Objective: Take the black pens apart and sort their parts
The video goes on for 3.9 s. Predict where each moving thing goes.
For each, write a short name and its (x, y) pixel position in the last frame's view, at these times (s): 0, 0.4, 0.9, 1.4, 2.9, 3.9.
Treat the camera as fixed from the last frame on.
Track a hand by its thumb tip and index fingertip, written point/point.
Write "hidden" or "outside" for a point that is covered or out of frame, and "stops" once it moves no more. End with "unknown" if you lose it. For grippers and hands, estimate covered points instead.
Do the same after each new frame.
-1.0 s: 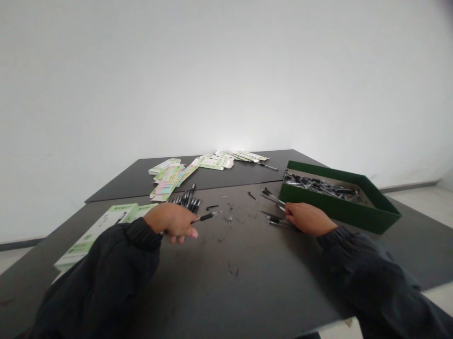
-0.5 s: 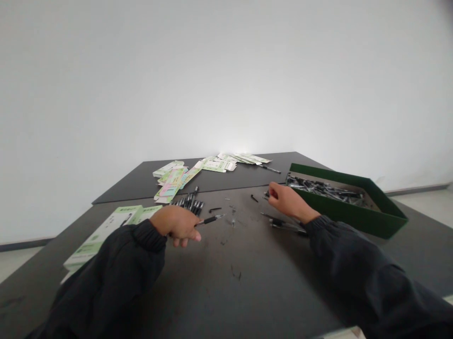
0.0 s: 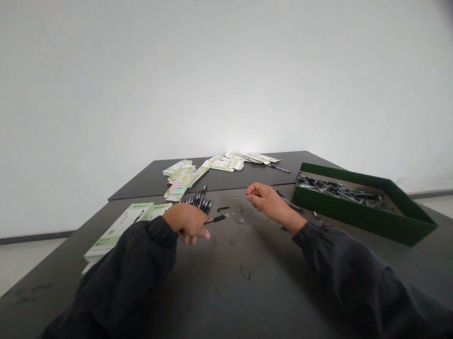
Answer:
small silver pen tip cone: (248, 196) (239, 211) (239, 213) (238, 215) (234, 219) (233, 219)
left hand: (207, 238)/(204, 240) (207, 239)/(204, 240) (207, 240)/(205, 241) (208, 239)/(205, 240) (209, 241)/(213, 230) (208, 241)/(214, 226)
right hand: (249, 197)/(248, 195) (239, 206)/(241, 215) (238, 213)/(240, 215) (238, 215)/(238, 215) (235, 221)/(233, 220) (235, 223)/(234, 221)

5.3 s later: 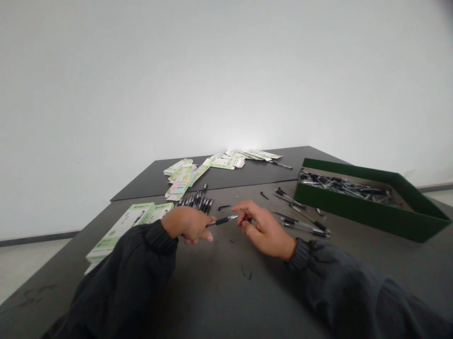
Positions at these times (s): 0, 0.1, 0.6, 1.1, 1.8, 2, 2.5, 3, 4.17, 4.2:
right hand: (245, 225)/(233, 211) (245, 225)/(232, 213) (244, 225)/(232, 219) (243, 225)/(232, 220) (237, 227)/(233, 217) (236, 226)/(235, 225) (237, 228)/(234, 221) (235, 229)/(233, 216) (238, 227)/(235, 226) (237, 228)/(235, 227)

